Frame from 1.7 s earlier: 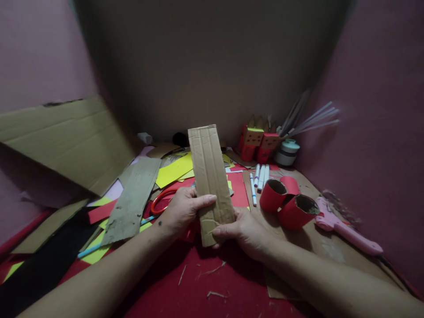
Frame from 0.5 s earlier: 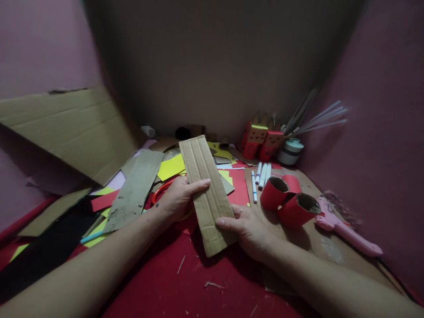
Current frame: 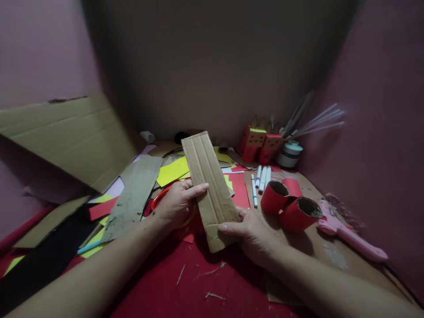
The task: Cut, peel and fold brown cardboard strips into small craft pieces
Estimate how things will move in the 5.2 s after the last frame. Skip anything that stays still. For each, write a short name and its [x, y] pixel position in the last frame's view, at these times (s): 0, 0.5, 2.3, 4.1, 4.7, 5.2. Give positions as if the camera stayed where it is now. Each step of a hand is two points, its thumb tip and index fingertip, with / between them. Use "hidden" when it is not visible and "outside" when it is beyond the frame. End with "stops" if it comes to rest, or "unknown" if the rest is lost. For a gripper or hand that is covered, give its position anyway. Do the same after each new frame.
brown corrugated cardboard strip: [209, 189] [202, 179] [199, 148] [262, 159] [257, 164] [256, 166]
scissors with yellow and red handles: [162, 198] [162, 198] [162, 198] hidden [189, 231] [188, 230]
left hand: [212, 186]/[216, 184] [204, 180]/[204, 179] [156, 155]/[146, 156] unknown
right hand: [219, 231]/[214, 215] [225, 213]/[221, 207] [240, 192]/[239, 185] [241, 188]/[239, 168] [236, 191]/[237, 177] [234, 192]/[235, 178]

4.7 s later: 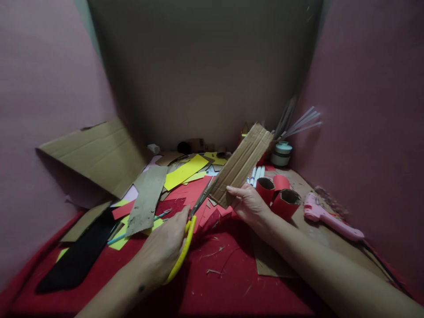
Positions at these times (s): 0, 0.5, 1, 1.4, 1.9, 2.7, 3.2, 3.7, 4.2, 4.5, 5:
brown corrugated cardboard strip: [242, 164] [242, 166] [241, 168] [239, 169] [239, 171] [238, 173] [235, 177] [235, 177] [234, 180] [236, 184] [237, 184]
scissors with yellow and red handles: [191, 221] [190, 222] [190, 222] [194, 218] [195, 217] [198, 216] [198, 213] [199, 213] [195, 218] [196, 222] [199, 221]
left hand: [189, 230]/[193, 210] [188, 233]/[191, 215] [185, 231]/[189, 225] [189, 234]/[192, 211] [188, 231]/[191, 217] [193, 232]/[195, 216] [195, 228]/[196, 209] [195, 229]/[197, 208] [192, 227]/[194, 222] [195, 234]/[199, 221] [193, 233]/[196, 224]
right hand: [226, 187]/[228, 177] [225, 188]/[227, 177] [225, 189]/[228, 173] [222, 192]/[224, 179] [222, 192]/[226, 176] [220, 196]/[224, 179] [217, 201]/[219, 185] [216, 203]/[219, 186] [226, 190]/[225, 182] [226, 186]/[229, 178] [226, 186]/[230, 178]

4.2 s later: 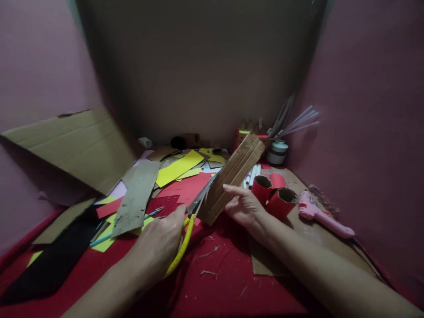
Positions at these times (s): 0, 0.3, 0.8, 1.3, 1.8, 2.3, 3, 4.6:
brown corrugated cardboard strip: [232, 178] [233, 181] [235, 182] [240, 169] [236, 180] [234, 184] stops
scissors with yellow and red handles: [189, 217] [190, 221] [194, 220] [190, 223] [193, 221] [198, 216] [180, 227] [186, 227]
left hand: [185, 226]/[188, 221] [189, 234]/[194, 220] [187, 233]/[190, 223] [190, 234]/[196, 224] [187, 234]/[190, 208] [186, 230]/[190, 217] [173, 240]/[178, 210] [178, 244]/[182, 215]
right hand: [223, 188]/[222, 180] [223, 184]/[226, 176] [223, 184]/[227, 176] [226, 182]/[230, 172] [224, 182]/[225, 173] [221, 186]/[224, 176] [226, 181]/[228, 174] [225, 182]/[228, 175]

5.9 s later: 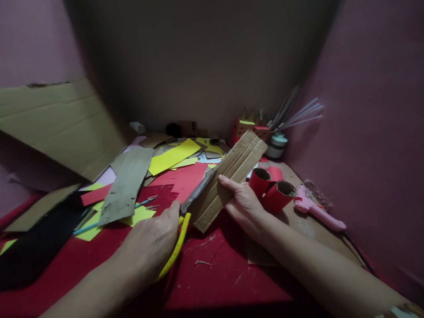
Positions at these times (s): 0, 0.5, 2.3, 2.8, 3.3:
brown corrugated cardboard strip: [229, 180] [230, 177] [229, 176] [233, 171] [232, 174]
scissors with yellow and red handles: [184, 215] [186, 212] [161, 192] [171, 204] [181, 215]
left hand: [174, 232]/[179, 216] [178, 231]/[181, 216] [174, 194]/[173, 202] unknown
right hand: [219, 177]/[222, 167] [221, 174]/[224, 166] [225, 171]/[227, 165] stops

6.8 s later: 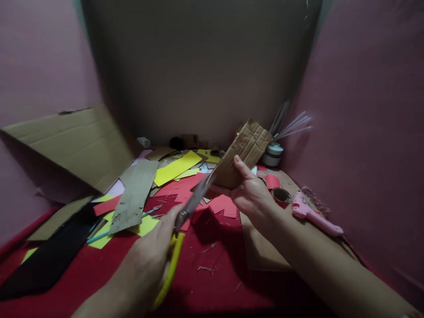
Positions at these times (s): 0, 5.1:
brown corrugated cardboard strip: [241, 157] [224, 178]
right hand: [235, 156]/[232, 157] [228, 166]/[224, 167]

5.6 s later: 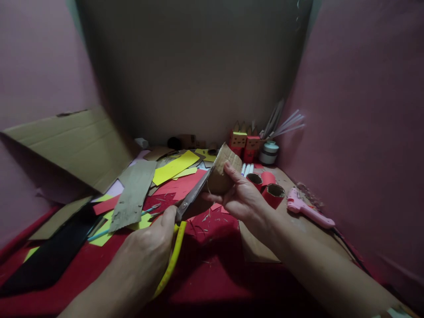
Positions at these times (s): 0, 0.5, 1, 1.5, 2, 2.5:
brown corrugated cardboard strip: [220, 174] [227, 168] [233, 167] [232, 169] [232, 170] [229, 174]
scissors with yellow and red handles: [180, 221] [183, 218] [188, 218] stops
left hand: [164, 234]/[177, 219] [169, 232]/[182, 203] [175, 228]/[185, 200] [173, 230]/[185, 207] [175, 230]/[185, 202] [174, 225]/[185, 200]
right hand: [223, 163]/[220, 166] [228, 160]/[221, 161] [231, 167]/[225, 155] [228, 171]/[223, 163] [235, 162]/[228, 158] [230, 166]/[226, 161]

